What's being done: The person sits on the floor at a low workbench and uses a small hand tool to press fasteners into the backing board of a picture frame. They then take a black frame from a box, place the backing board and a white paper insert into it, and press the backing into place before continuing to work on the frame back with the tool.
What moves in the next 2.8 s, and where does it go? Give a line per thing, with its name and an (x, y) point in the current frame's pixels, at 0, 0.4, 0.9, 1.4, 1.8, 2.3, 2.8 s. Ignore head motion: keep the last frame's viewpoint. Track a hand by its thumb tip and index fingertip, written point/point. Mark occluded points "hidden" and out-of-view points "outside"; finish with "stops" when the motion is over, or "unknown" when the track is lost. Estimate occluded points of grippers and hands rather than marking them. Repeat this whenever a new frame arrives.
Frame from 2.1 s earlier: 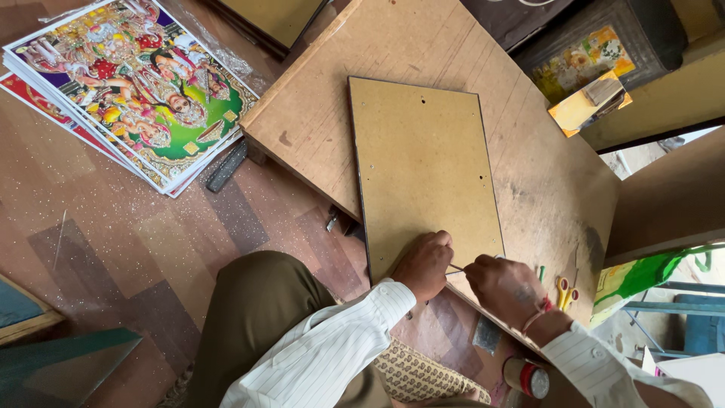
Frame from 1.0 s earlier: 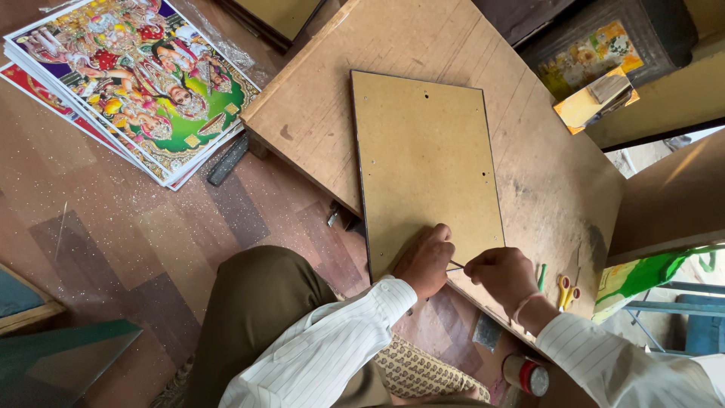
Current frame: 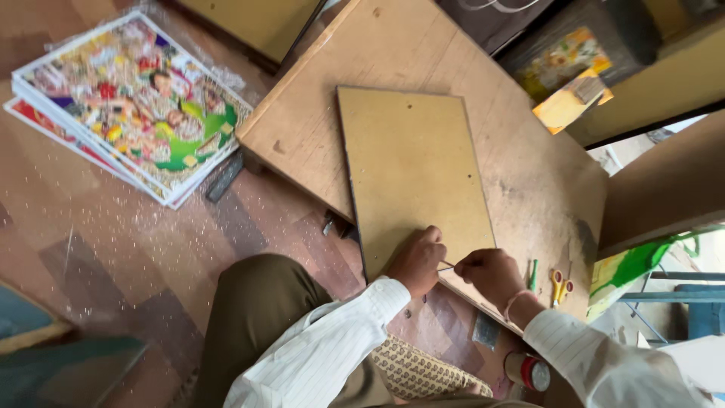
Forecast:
pink framed deity picture with brown back: (412, 181) (412, 179) (409, 178) (410, 172) (472, 156) (604, 325) (542, 331)
left hand: (429, 260)/(436, 261) (434, 244)/(433, 246) (345, 185)/(333, 172) (385, 192)/(387, 184) (443, 177)/(436, 171) outside/(549, 352) (535, 290)/(532, 281)
right hand: (462, 267)/(459, 267) (398, 364)/(395, 344) (381, 359)/(390, 331) (412, 320)/(427, 303) (502, 338)/(533, 316) (600, 369)/(594, 358) (570, 397)/(558, 370)

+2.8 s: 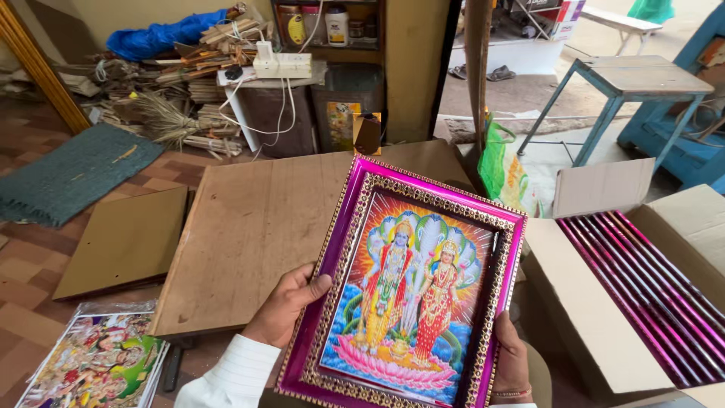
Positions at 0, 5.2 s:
left hand: (330, 277)/(343, 270) (128, 250)/(130, 246)
right hand: (505, 312)/(479, 300) (435, 290)/(440, 291)

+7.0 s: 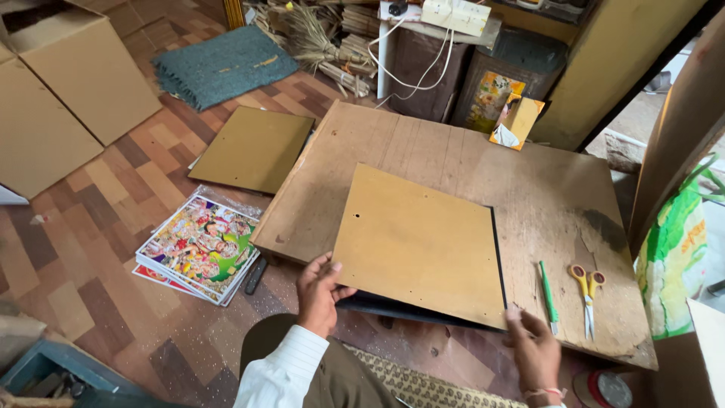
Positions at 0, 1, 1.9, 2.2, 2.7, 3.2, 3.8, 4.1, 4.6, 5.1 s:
black picture frame: (417, 256) (420, 239) (384, 254) (390, 257) (414, 257) stops
brown backing board: (419, 241) (349, 144) (343, 142) stops
clear glass pane: hidden hidden hidden outside outside (293, 277) (419, 257) (419, 263) (418, 267) (415, 267)
left hand: (335, 262)/(333, 252) (297, 175)/(290, 167) (249, 376)/(252, 355) (114, 402)/(90, 376) (104, 333)/(85, 321) (93, 196)/(93, 190) (340, 214)/(336, 204) (359, 249)/(359, 235) (359, 263)/(362, 247) (355, 263)/(358, 248)
right hand: (508, 313)/(521, 313) (430, 358)/(438, 352) (420, 313)/(424, 302) (416, 315)/(421, 301) (427, 330)/(433, 316) (431, 305)/(435, 291) (495, 283)/(489, 264) (486, 283)/(481, 268) (480, 292)/(481, 280) (464, 302)/(481, 286)

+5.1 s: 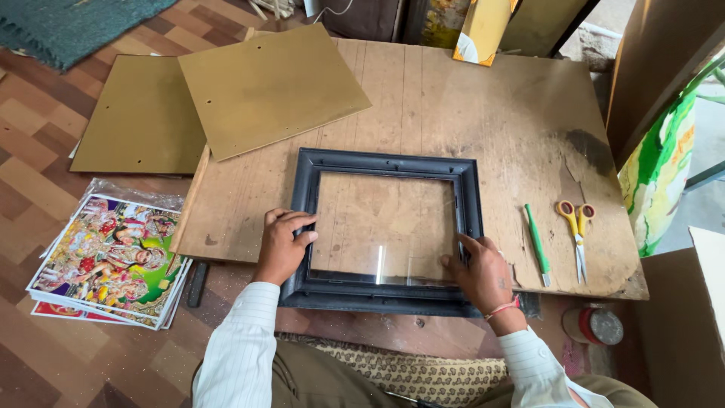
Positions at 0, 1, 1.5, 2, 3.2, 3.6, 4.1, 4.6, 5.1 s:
black picture frame: (385, 228) (384, 229) (385, 228) (390, 227) (398, 222) (409, 208) (403, 208) (390, 224) (390, 224)
clear glass pane: (385, 229) (384, 229) (385, 228) (391, 227) (398, 222) (409, 210) (402, 211) (389, 226) (389, 226)
colourful deity print with white back: (113, 254) (113, 254) (113, 254) (113, 254) (113, 254) (113, 254) (76, 241) (112, 231) outside
left hand: (316, 236)/(315, 217) (316, 234)/(286, 200) (311, 235)/(289, 204) (319, 228)/(298, 202) (316, 213)/(288, 192) (182, 279)/(158, 268) (99, 262)/(103, 260) (97, 240)/(87, 243) outside
right hand: (445, 258)/(460, 236) (455, 256)/(482, 247) (462, 258)/(480, 247) (468, 250)/(489, 235) (473, 238)/(495, 230) (472, 226)/(489, 224) (467, 222)/(478, 224) (329, 305)/(339, 294) (121, 301)/(106, 250)

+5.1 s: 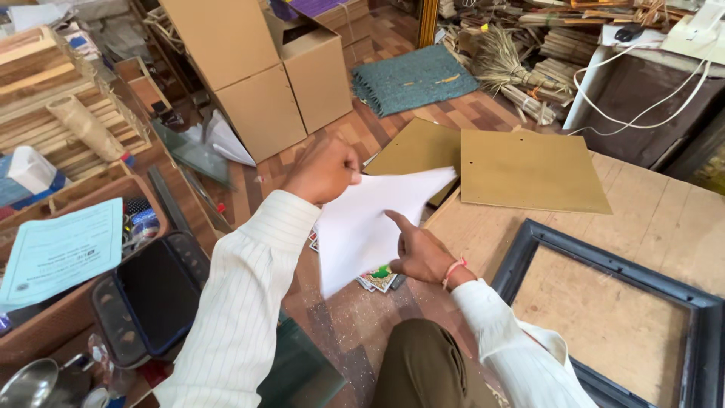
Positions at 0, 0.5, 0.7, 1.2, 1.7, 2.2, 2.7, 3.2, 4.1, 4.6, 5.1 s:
black picture frame: (606, 323) (606, 323) (606, 323) (606, 323) (596, 321) (593, 324) (591, 323) (592, 326) stops
colourful deity print with white back: (368, 221) (480, 207) (549, 215) (599, 321) (588, 325) stops
left hand: (358, 178)/(352, 172) (493, 199)/(486, 194) (538, 185)/(537, 187) (521, 295)/(514, 295) (505, 305)/(511, 285) (506, 306)/(514, 285) (506, 306)/(514, 283) (512, 303)/(519, 281) (509, 284)/(506, 259) (453, 191)/(453, 189) (480, 176)/(476, 174)
right hand: (389, 262)/(396, 230) (469, 284)/(457, 283) (545, 299)/(526, 286) (684, 370)/(697, 355) (680, 380)/(693, 367) (671, 390)/outside (672, 394)/(724, 386) (676, 394)/outside (682, 394)/outside outside outside

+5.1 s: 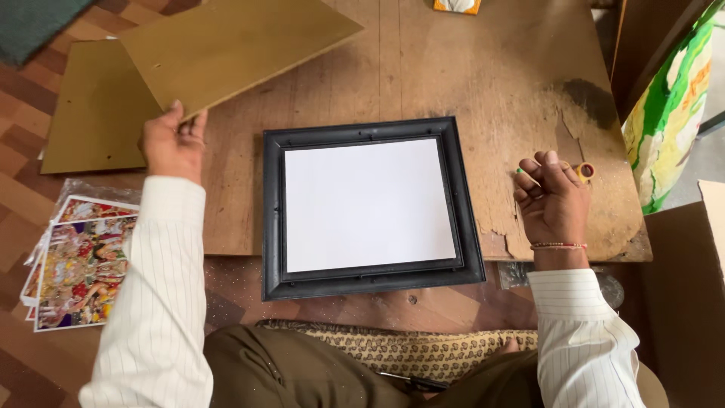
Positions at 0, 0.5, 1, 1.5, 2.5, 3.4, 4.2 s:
black picture frame: (368, 205) (368, 205) (320, 204) (379, 206) (373, 204) (370, 193) (370, 193)
brown backing board: (236, 48) (418, 163) (438, 183) (408, 185) (371, 197) (368, 194) (364, 185)
left hand: (173, 96)/(169, 94) (283, 246)/(273, 224) (267, 194)/(258, 183) (274, 198)/(272, 186) (291, 211)/(273, 191) (286, 212)/(284, 191) (351, 244)/(356, 233)
right hand: (555, 154)/(541, 157) (584, 153)/(549, 131) (540, 164)/(531, 134) (500, 165)/(496, 136) (464, 194)/(462, 177) (446, 224)/(467, 169) (440, 213)/(463, 161)

